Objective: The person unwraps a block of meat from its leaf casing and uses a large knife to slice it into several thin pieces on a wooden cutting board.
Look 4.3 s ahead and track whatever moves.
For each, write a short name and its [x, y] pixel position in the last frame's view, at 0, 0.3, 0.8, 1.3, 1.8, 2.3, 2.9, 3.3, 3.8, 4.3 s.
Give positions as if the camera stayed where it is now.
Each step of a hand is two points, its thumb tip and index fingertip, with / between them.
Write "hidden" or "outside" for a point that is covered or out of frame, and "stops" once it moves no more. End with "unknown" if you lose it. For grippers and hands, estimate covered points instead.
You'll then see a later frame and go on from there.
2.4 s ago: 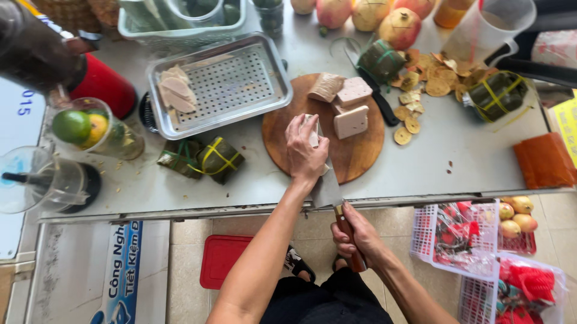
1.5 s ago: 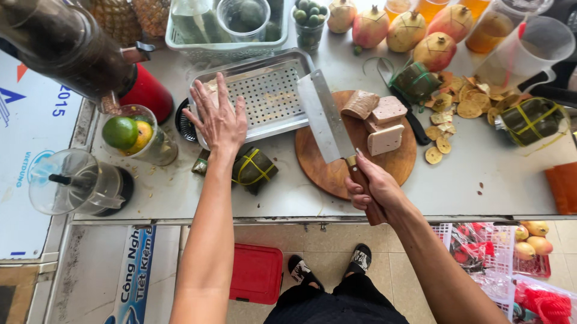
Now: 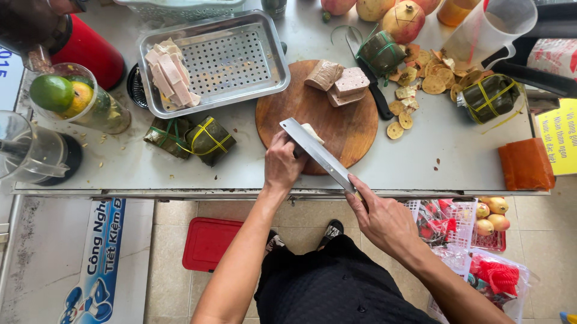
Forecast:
cleaver with wooden handle: [326, 163] [327, 164] [328, 164] [318, 146] [323, 153] [335, 171] [329, 168] [330, 169] [320, 158] [315, 153]
right hand: [348, 196]/[352, 174] [351, 198]/[354, 177] [354, 197]/[354, 175] [341, 173]/[342, 156] [349, 185]/[349, 167] [364, 205]/[362, 186] [356, 201]/[354, 183] [358, 204]/[356, 185] [348, 189]/[347, 170] [339, 183]/[338, 167]

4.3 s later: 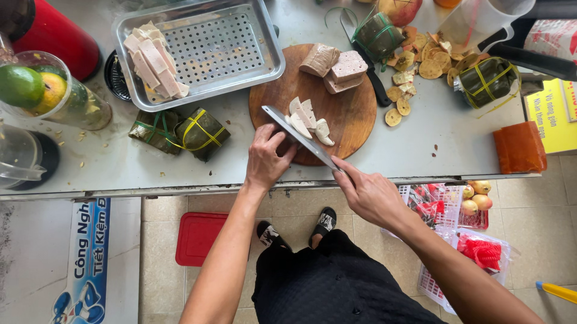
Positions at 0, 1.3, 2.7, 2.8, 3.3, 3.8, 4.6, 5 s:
cleaver with wooden handle: [308, 145] [318, 158] [319, 156] [319, 155] [320, 139] [332, 155] [320, 164] [252, 119]
pale pork loaf piece: [300, 131] [301, 130] [304, 126] [304, 125] [314, 121] [315, 119] [302, 111] [214, 60]
left hand: [296, 146]/[287, 134] [291, 144]/[284, 129] [294, 142]/[285, 131] [294, 142]/[285, 131] [292, 139]/[283, 126] [301, 116]/[306, 119] [312, 113]/[300, 92] [220, 63]/[211, 44]
right hand: [336, 175]/[334, 157] [349, 189]/[344, 171] [350, 184]/[346, 173] [350, 182]/[346, 172] [346, 166]/[339, 160] [345, 188]/[348, 160] [338, 176]/[327, 181] [269, 123]/[260, 136]

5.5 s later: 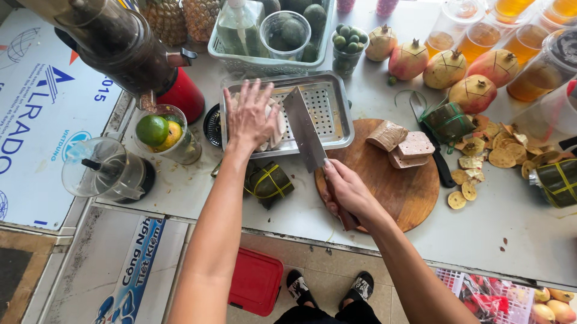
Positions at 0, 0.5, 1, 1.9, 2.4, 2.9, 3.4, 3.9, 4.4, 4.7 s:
cleaver with wooden handle: [311, 147] [305, 142] [395, 151] [409, 189] [400, 223] [404, 235] [404, 230] [397, 212] [399, 219] [407, 242]
brown meat roll: [387, 136] [387, 136] [387, 136] [368, 189] [371, 201] [374, 201] [377, 203] [379, 201] [379, 201] [380, 206]
left hand: [274, 107]/[265, 83] [263, 113]/[243, 91] [322, 137]/[318, 125] [363, 206]/[358, 173] [380, 213]/[375, 192] [376, 212]/[373, 198] [383, 212]/[375, 198] [379, 216]/[377, 200] stops
right hand: [326, 165]/[317, 172] [311, 164]/[313, 150] [406, 185]/[396, 170] [427, 243]/[429, 211] [427, 270]/[430, 245] [431, 279]/[431, 254] [433, 276]/[432, 252] [424, 249]/[421, 231] [428, 260]/[424, 241] [441, 289]/[434, 264]

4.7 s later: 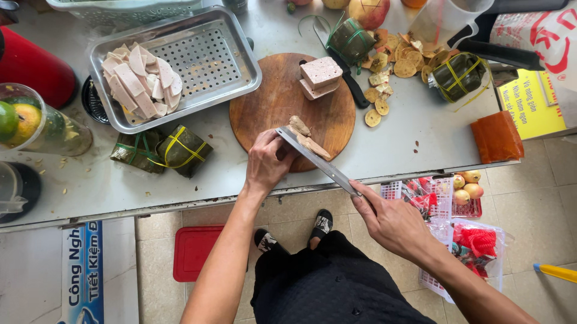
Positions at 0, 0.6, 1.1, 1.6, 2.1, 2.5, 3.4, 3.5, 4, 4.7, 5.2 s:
cleaver with wooden handle: [325, 167] [323, 168] [320, 166] [310, 153] [301, 150] [319, 171] [300, 152] [309, 163] [293, 146] [303, 156] [301, 157]
left hand: [298, 149]/[291, 135] [296, 151]/[289, 137] [294, 151]/[288, 135] [293, 156]/[287, 143] [289, 155]/[285, 142] [289, 152]/[283, 139] [286, 153]/[280, 140] [286, 152]/[279, 137] [286, 152]/[280, 140] [285, 151]/[279, 139] [284, 147]/[269, 132]
right hand: [357, 199]/[354, 179] [355, 202]/[352, 182] [352, 199]/[349, 180] [338, 185]/[335, 167] [334, 182]/[331, 166] [354, 205]/[350, 186] [329, 181]/[327, 166] [342, 197]/[339, 179] [325, 175]/[321, 161] [334, 185]/[330, 171] [333, 188]/[329, 175]

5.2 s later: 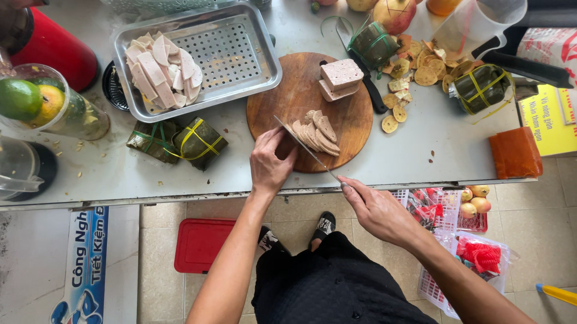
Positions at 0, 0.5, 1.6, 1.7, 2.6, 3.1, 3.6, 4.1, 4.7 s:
cleaver with wooden handle: [315, 157] [317, 149] [317, 158] [315, 156] [333, 146] [350, 165] [340, 163] [268, 126] [306, 84]
brown meat roll: [313, 134] [315, 133] [314, 134] [314, 133] [310, 127] [314, 127] [311, 121] [232, 71] [190, 37]
left hand: [297, 145]/[284, 130] [297, 144]/[285, 129] [294, 143]/[288, 134] [293, 143]/[287, 135] [280, 120]/[276, 111] [284, 95]/[283, 89] [323, 122]/[303, 104] [241, 80]/[234, 58] [226, 33]/outside
right hand: [345, 189]/[341, 176] [347, 179]/[344, 171] [346, 187]/[343, 178] [344, 186]/[342, 177] [356, 186]/[360, 163] [382, 199]/[374, 187] [362, 184]/[354, 200] [290, 136]/[284, 151] [331, 114]/[320, 139]

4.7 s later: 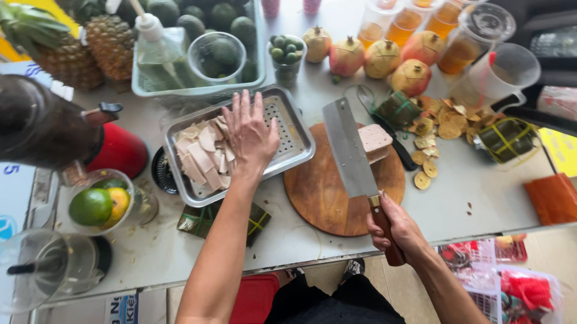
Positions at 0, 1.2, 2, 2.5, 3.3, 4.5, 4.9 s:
cleaver with wooden handle: [355, 164] [373, 166] hidden hidden hidden hidden hidden
brown meat roll: [242, 128] [224, 133] hidden hidden hidden hidden hidden
pink speckled meat block: [374, 139] [331, 152] hidden hidden hidden hidden hidden
left hand: [274, 121]/[256, 94] [338, 165]/[316, 137] [562, 261]/[571, 243] outside outside outside outside
right hand: [384, 192]/[375, 215] [397, 197]/[388, 188] [559, 297]/[555, 278] outside outside outside outside

